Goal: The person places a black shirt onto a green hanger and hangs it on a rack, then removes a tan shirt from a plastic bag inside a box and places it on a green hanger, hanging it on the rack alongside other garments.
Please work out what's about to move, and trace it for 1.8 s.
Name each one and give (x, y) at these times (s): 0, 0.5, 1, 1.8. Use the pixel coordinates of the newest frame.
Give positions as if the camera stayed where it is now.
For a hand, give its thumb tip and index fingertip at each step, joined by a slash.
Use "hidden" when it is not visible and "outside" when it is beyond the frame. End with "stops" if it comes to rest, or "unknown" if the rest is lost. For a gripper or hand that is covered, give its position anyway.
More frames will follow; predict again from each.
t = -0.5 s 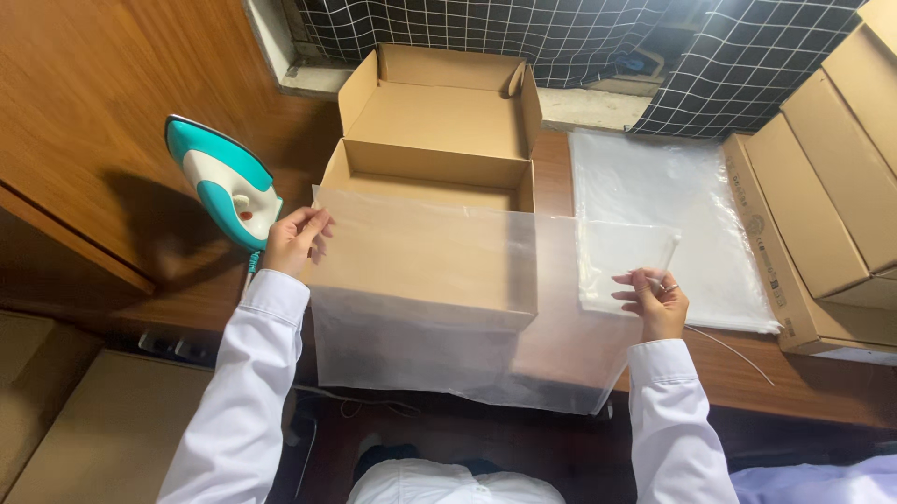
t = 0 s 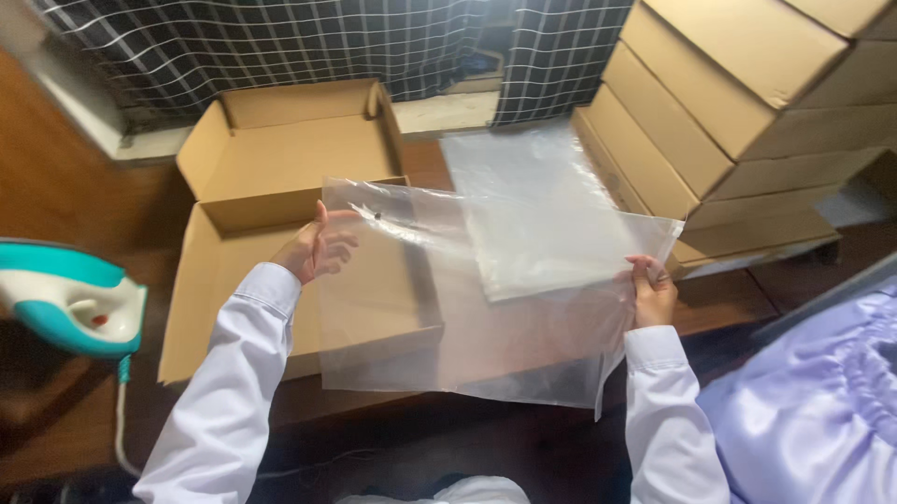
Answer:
clear plastic bag: (484, 294) (527, 220) (540, 169) (526, 214)
left hand: (320, 202)/(354, 217) (394, 148)/(416, 158) (401, 203)/(409, 206) (451, 280)/(452, 268)
right hand: (637, 257)/(628, 260) (690, 268)/(683, 266) (633, 261)/(627, 255) (586, 274)/(595, 280)

